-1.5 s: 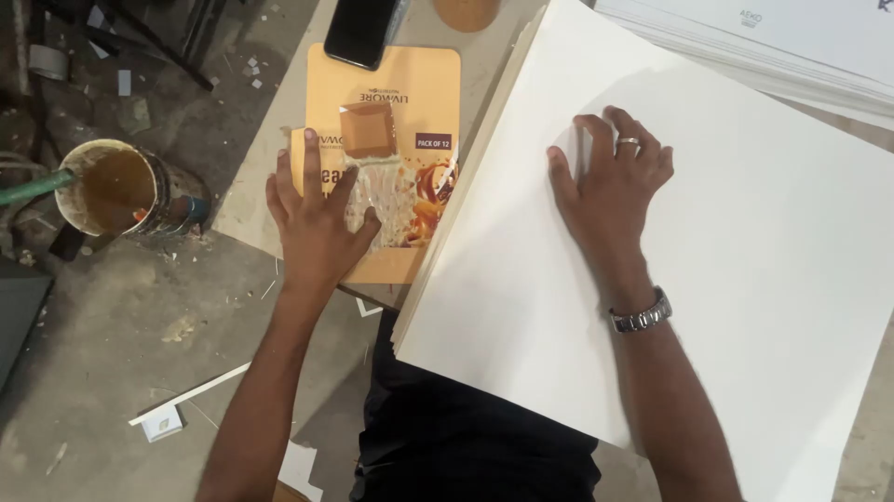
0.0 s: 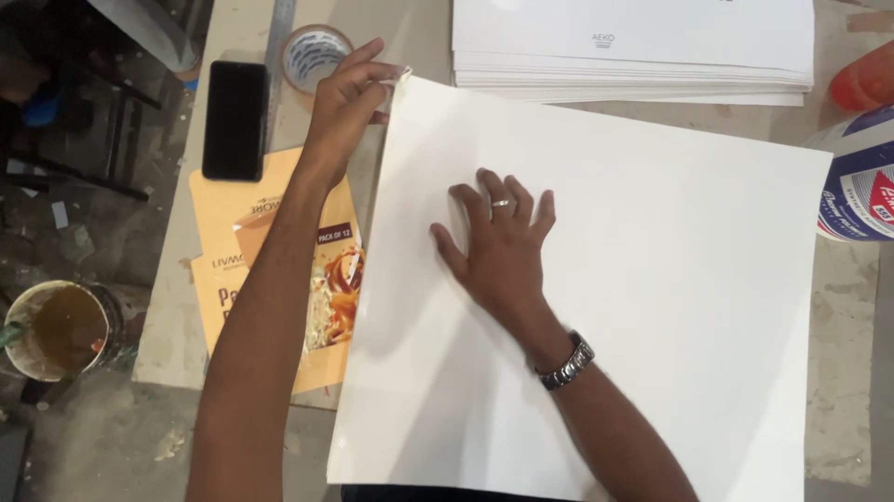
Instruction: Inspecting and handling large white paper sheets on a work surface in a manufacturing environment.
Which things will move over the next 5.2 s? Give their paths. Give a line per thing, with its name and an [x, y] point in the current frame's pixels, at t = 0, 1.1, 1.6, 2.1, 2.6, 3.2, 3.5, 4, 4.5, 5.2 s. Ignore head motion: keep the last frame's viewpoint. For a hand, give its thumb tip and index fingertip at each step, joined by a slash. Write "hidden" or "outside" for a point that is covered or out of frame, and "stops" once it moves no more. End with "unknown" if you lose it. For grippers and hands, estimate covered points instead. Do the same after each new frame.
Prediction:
left hand: [381, 92]/[402, 74] [384, 100]/[400, 88] [355, 244]/[374, 237] [343, 445]/[348, 448] [321, 467]/[333, 455] [303, 395]/[332, 367] [366, 131]/[385, 107] [371, 95]/[394, 84] [353, 96]/[389, 89] [370, 211]/[381, 216]

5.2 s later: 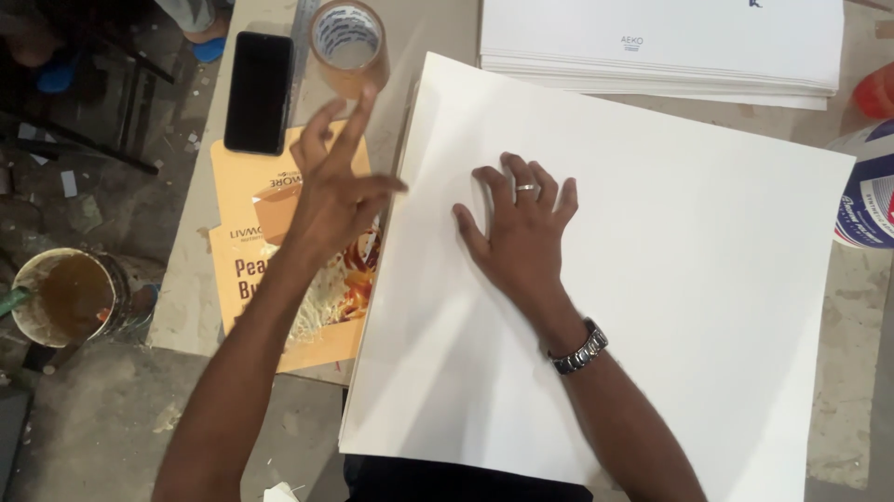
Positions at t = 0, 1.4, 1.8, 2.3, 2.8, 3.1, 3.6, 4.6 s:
large white paper sheet: [601, 290] [597, 299] [656, 200] outside outside outside hidden hidden
left hand: [391, 187]/[402, 193] [441, 490]/[442, 400] [451, 458]/[433, 426] [463, 383]/[430, 330] [479, 375]/[456, 324] [475, 372]/[457, 327] [476, 379]/[452, 327] [398, 437]/[404, 362]
right hand: [459, 213]/[483, 173] [486, 480]/[484, 400] [567, 342]/[572, 315] outside [549, 30]/[568, 18] [547, 23]/[567, 15] [519, 51]/[524, 47] [493, 117]/[516, 69]

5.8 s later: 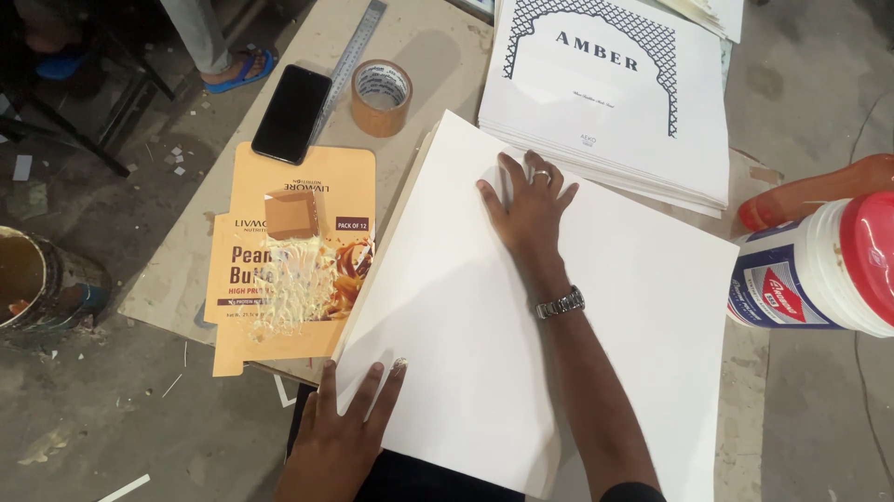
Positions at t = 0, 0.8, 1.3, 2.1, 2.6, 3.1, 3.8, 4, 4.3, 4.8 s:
left hand: [369, 416]/[403, 356] [374, 441]/[401, 358] [330, 279]/[324, 243] [276, 288]/[291, 269] [363, 209]/[382, 192] [460, 158]/[446, 115] [451, 155]/[442, 116] [454, 152]/[451, 117] [452, 139]/[458, 115] [454, 136]/[458, 125]
right hand: [480, 187]/[504, 158] [462, 257]/[484, 222] [466, 253]/[489, 218] stops

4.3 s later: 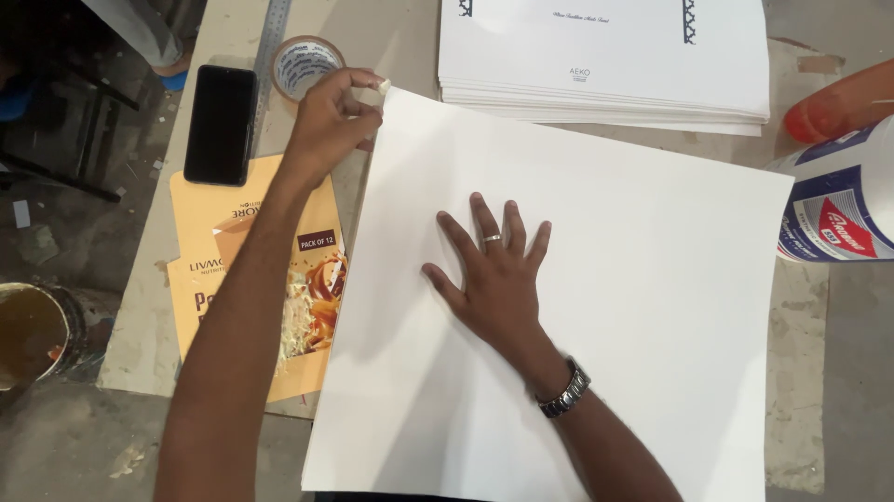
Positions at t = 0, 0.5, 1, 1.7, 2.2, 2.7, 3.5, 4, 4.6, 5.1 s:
left hand: [378, 119]/[381, 84] [383, 112]/[388, 94] [376, 96]/[389, 85] [364, 174]/[376, 153] [328, 323]/[346, 306] [298, 488]/[308, 483] outside [358, 129]/[372, 94] [359, 131]/[376, 120] [362, 163]/[376, 153]

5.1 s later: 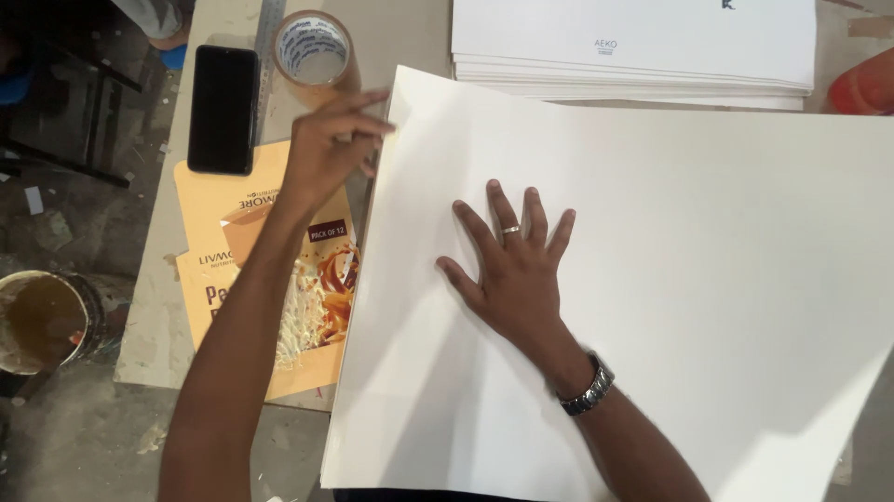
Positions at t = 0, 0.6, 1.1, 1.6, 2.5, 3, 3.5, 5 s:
large white paper sheet: [594, 300] [594, 300] [594, 300] [594, 300] [625, 316] [595, 312] [632, 283] [746, 40]
left hand: [375, 140]/[390, 129] [334, 425]/[332, 426] [308, 459]/[326, 451] outside outside/[446, 398] [395, 295]/[373, 193] [344, 71]/outside [143, 290]/[74, 248]
right hand: [442, 263]/[459, 207] [443, 263]/[462, 206] [436, 266]/[451, 214] [439, 265]/[453, 231] [489, 496]/[479, 379] [499, 501]/[460, 409] outside/[457, 409] [571, 118]/[577, 100]

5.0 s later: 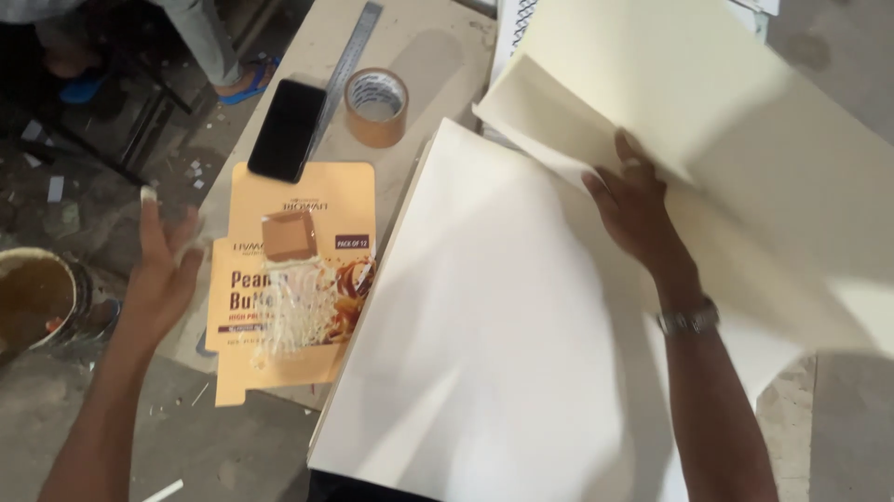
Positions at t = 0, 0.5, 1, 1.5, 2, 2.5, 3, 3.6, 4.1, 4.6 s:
large white paper sheet: [719, 153] [704, 98] [661, 95] [671, 10] hidden hidden hidden hidden hidden hidden
left hand: [197, 249]/[151, 200] [180, 334]/[154, 283] [306, 424]/[284, 384] unknown
right hand: [592, 181]/[594, 172] [575, 100]/[569, 115] [537, 128]/[571, 86] [526, 125]/[525, 117] [454, 297]/[467, 256] [447, 311]/[457, 273] [447, 311]/[457, 271] [448, 310]/[459, 271] [446, 314]/[461, 267] [447, 319]/[468, 263]

